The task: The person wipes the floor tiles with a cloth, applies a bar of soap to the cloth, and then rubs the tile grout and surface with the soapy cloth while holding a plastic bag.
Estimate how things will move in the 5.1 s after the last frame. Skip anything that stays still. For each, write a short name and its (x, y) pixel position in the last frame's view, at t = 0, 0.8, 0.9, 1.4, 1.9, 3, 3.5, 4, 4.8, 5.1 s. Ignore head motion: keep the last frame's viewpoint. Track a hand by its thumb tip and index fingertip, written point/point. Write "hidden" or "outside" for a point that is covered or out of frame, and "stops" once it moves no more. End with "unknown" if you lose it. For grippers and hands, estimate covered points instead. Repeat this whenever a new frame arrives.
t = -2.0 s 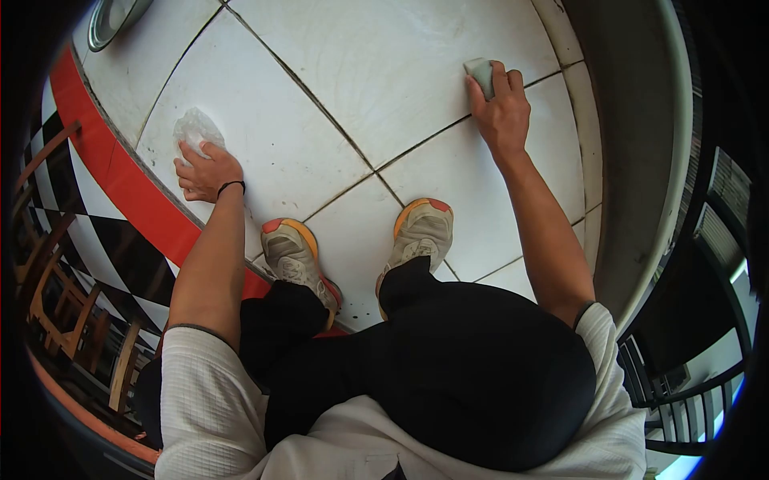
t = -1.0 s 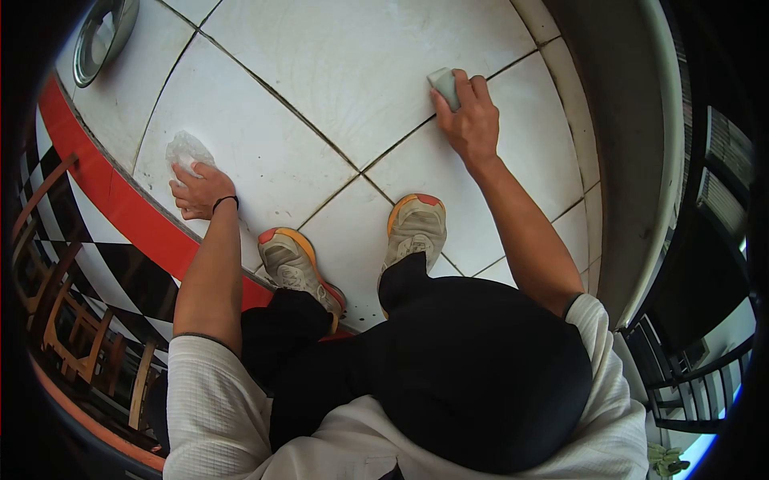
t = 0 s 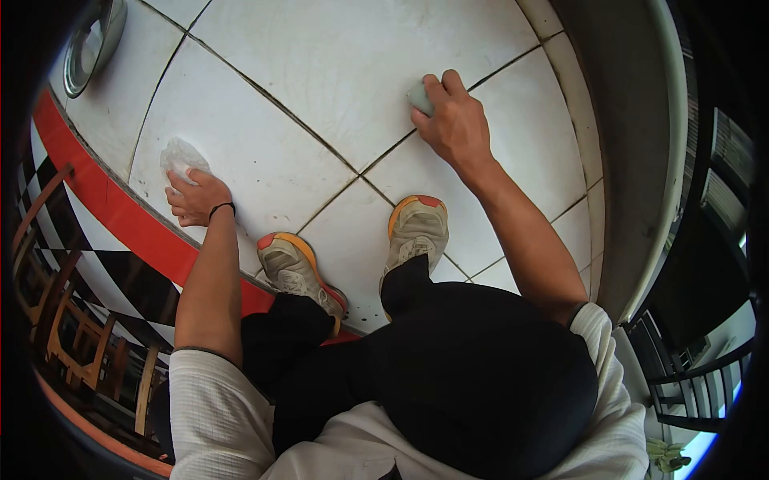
grey-green cloth: (422, 97) (513, 51) (476, 64) (539, 41) (532, 30) (518, 11) (506, 3) outside outside outside
right hand: (425, 106)/(437, 80) (498, 57)/(518, 41) (463, 78)/(483, 56) (524, 44)/(545, 34) (517, 38)/(534, 26) (505, 24)/(525, 10) (498, 12)/(520, 1) outside outside outside

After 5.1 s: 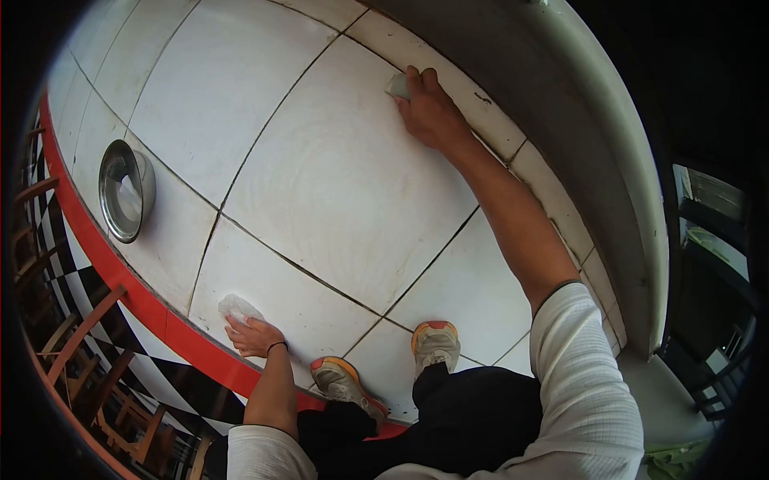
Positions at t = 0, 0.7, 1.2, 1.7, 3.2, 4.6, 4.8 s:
grey-green cloth: (399, 86) (384, 74) (387, 76) (381, 78) (341, 41) (328, 104) (326, 47)
right hand: (397, 98)/(410, 76) (388, 88)/(399, 69) (391, 90)/(402, 73) (383, 90)/(391, 66) (340, 56)/(352, 36) (328, 108)/(336, 82) (323, 66)/(333, 43)

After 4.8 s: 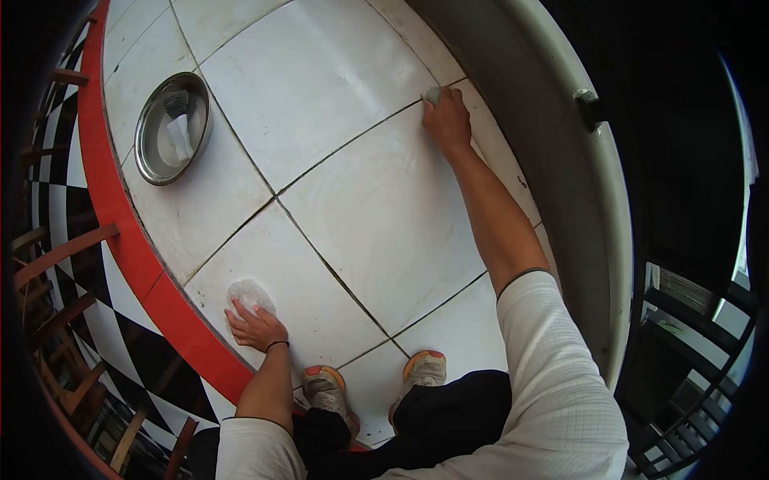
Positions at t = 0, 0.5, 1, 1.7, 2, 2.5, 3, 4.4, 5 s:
grey-green cloth: (433, 97) (422, 102) (410, 118) (397, 131) (378, 147) (354, 149) (352, 140) (315, 164) (263, 205)
right hand: (424, 111)/(440, 97) (416, 113)/(429, 100) (409, 128)/(421, 112) (396, 142)/(404, 122) (382, 153)/(391, 132) (360, 153)/(371, 131) (360, 143)/(370, 122) (313, 178)/(320, 159) (275, 210)/(276, 192)

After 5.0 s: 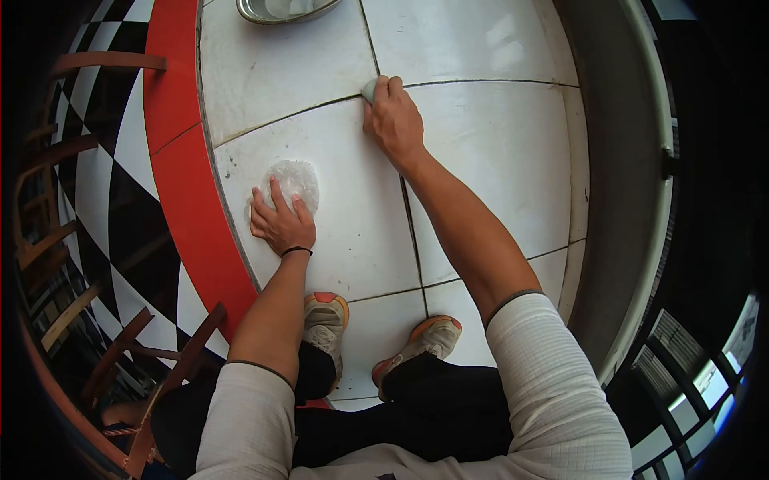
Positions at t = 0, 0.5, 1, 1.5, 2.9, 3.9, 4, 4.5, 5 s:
grey-green cloth: (370, 91) (384, 144) (391, 146) (405, 123) (422, 261) (424, 273) (421, 234) (418, 227) (420, 240)
right hand: (380, 102)/(393, 85) (395, 154)/(401, 130) (401, 161)/(402, 139) (411, 143)/(419, 124) (430, 270)/(427, 251) (432, 280)/(427, 263) (425, 251)/(428, 232) (422, 243)/(426, 226) (422, 255)/(426, 238)

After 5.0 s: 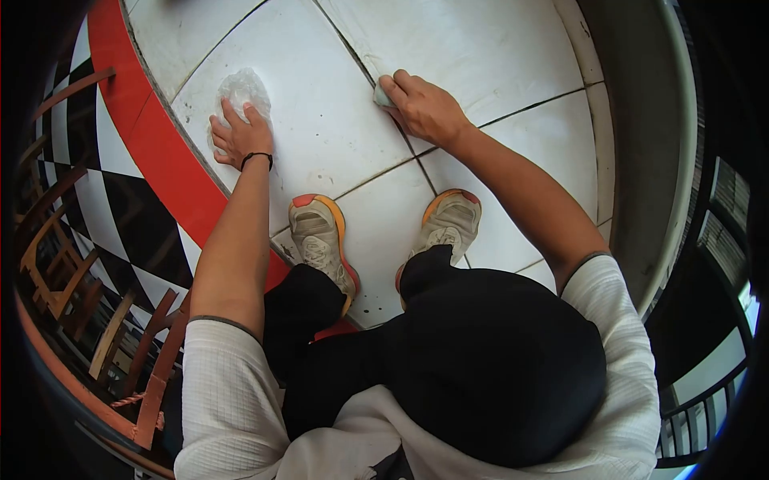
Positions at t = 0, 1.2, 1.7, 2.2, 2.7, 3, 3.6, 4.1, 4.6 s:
grey-green cloth: (383, 96) (529, 97) (591, 113) (586, 101) (597, 101) (624, 57) (566, 3) (584, 28) (535, 372)
clear plastic bag: (244, 97) (242, 101) (243, 101) (184, 115) stops
left hand: (247, 105)/(222, 99) (244, 107)/(221, 103) (244, 109)/(220, 104) (215, 79)/(201, 87) (244, 134)/(222, 110) (275, 145)/(259, 130) (184, 178)/(159, 185) (202, 194)/(180, 196) (201, 181)/(175, 184)
right hand: (393, 114)/(389, 90) (520, 101)/(542, 89) (604, 100)/(600, 99) (605, 89)/(588, 87) (605, 77)/(593, 80) (628, 28)/(614, 37) outside outside/(573, 10) (541, 393)/(556, 328)

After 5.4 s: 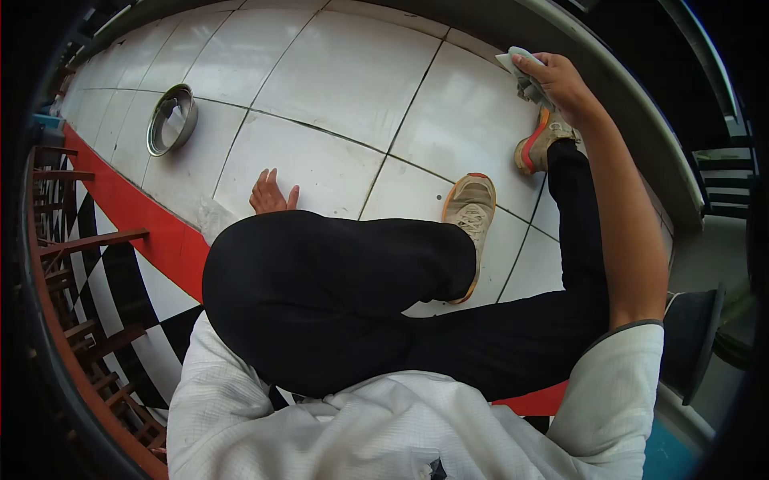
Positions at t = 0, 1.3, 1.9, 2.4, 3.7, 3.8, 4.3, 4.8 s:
grey-green cloth: (525, 73) (437, 43) (437, 51) (436, 55) (430, 68) (428, 67) (440, 45) (431, 58)
left hand: (292, 188)/(273, 170) (293, 198)/(282, 182) stops
right hand: (509, 59)/(514, 73) (436, 50)/(443, 38) (436, 56)/(440, 43) (436, 58)/(442, 44) (428, 77)/(440, 70) (426, 73)/(438, 67) (440, 52)/(443, 40) (430, 65)/(435, 52)

